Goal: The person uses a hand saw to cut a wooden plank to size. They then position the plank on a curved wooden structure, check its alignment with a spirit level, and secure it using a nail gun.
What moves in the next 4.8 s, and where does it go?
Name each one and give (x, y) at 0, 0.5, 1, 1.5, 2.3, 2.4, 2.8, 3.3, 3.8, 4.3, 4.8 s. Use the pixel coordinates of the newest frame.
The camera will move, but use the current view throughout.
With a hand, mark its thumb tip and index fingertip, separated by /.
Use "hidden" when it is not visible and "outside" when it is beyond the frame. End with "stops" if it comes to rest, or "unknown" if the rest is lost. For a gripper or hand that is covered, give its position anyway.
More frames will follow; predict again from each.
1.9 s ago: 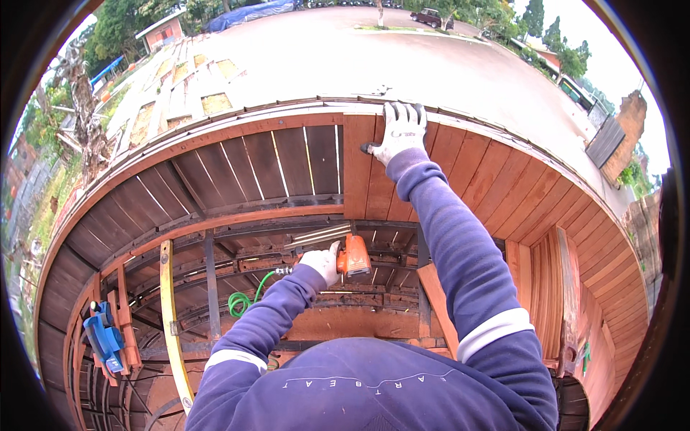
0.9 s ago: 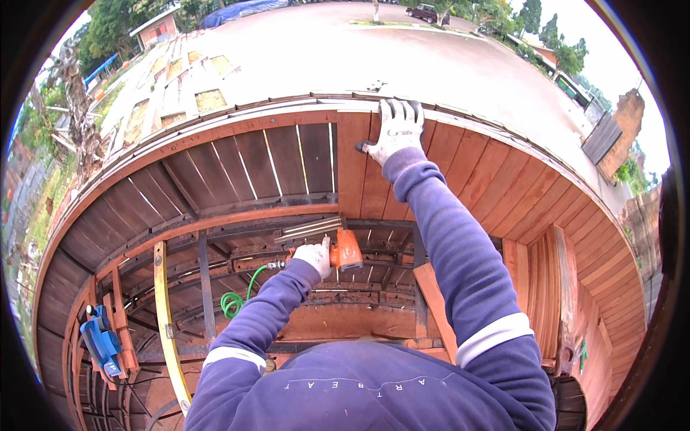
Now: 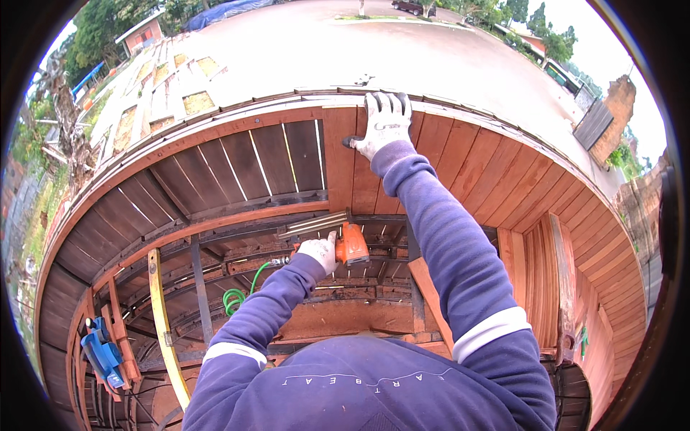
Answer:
orange pneumatic nail gun: (343, 245) (340, 244) (355, 167) (354, 157) (340, 159) (344, 158) (337, 161) (332, 163) (335, 161) (307, 250) (229, 328)
left hand: (333, 259)/(331, 232) (334, 262)/(324, 231) (353, 191)/(339, 158) (356, 179)/(342, 152) (346, 181)/(332, 154) (348, 180)/(334, 154) (343, 183)/(326, 155) (338, 188)/(323, 158) (339, 183)/(326, 155) (317, 267)/(288, 228) (253, 337)/(212, 322)
right hand: (347, 140)/(372, 94) (347, 140)/(373, 94) (361, 123)/(371, 94) (365, 120)/(372, 94) (352, 134)/(372, 96) (354, 133)/(372, 95) (351, 139)/(371, 95) (352, 141)/(373, 96) (352, 139)/(372, 94) (356, 138)/(380, 92) (358, 133)/(378, 88)

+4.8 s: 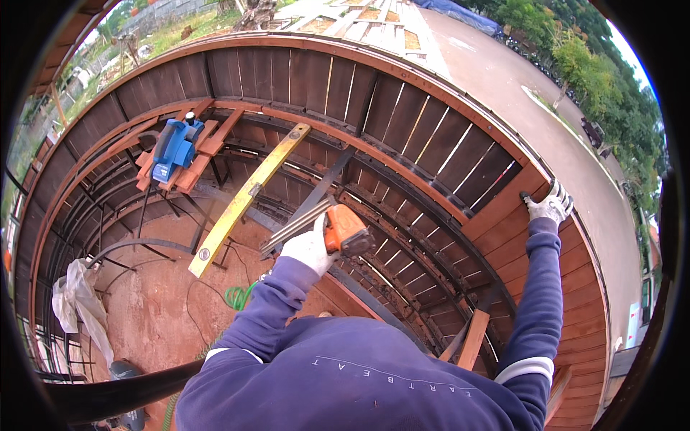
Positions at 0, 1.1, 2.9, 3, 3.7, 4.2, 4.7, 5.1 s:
orange pneumatic nail gun: (336, 230) (287, 208) (306, 205) stops
left hand: (336, 254)/(316, 214) (286, 232)/(272, 206) (375, 304)/(368, 294) (375, 303)/(367, 294) (388, 315)/(392, 301) (403, 287)/(391, 279) (405, 303)/(392, 299) (414, 324)/(405, 314)
right hand: (523, 196)/(556, 180) (516, 193)/(551, 180) (394, 346)/(404, 335) (396, 351)/(402, 341) (392, 421)/(391, 420) outside outside (399, 429)/(401, 430)

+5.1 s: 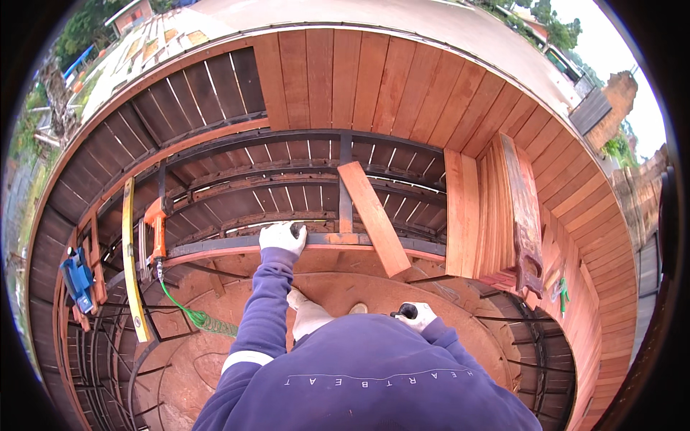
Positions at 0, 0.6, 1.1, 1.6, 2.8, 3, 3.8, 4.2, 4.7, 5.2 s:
right hand: (395, 319)/(401, 318) (406, 330)/(408, 331) (398, 313)/(400, 314) (411, 328)/(413, 327) (414, 322)/(418, 326) (418, 320)/(419, 326) (418, 327)/(424, 330) (410, 317)/(414, 322) (410, 321)/(413, 321) (419, 332)/(422, 334)

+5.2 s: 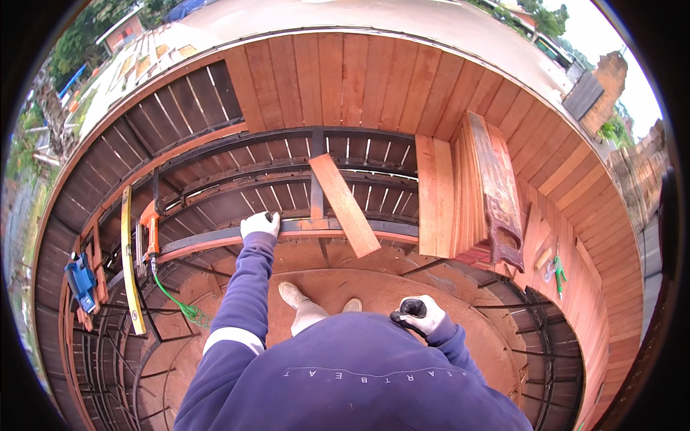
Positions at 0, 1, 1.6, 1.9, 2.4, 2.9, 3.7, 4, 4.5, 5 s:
short wooden plank: (344, 205) (342, 203) (352, 225) (338, 236) (309, 219) (257, 200) (199, 117) (223, 93) (233, 96) (235, 97)
left hand: (276, 214)/(269, 221) (287, 213)/(282, 220) (280, 213)/(273, 214) (329, 238)/(335, 245) (319, 242)/(322, 234) (272, 224)/(263, 194) (207, 112)/(207, 107) (228, 86)/(228, 81) (242, 101)/(244, 96) (241, 131)/(232, 121)
right hand: (396, 317)/(401, 319) (385, 234)/(385, 236) (389, 274)/(393, 258) (375, 290)/(370, 269) (362, 280)/(370, 248) (319, 238)/(317, 218) (335, 225)/(347, 206) (336, 227)/(347, 211) stops

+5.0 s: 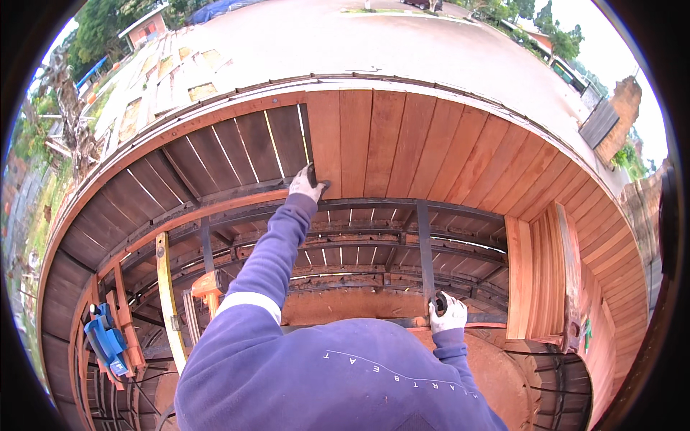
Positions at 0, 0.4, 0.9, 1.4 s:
left hand: (322, 184)/(309, 168) (351, 307)/(342, 297) (347, 301)/(335, 294) (339, 301)/(332, 294)

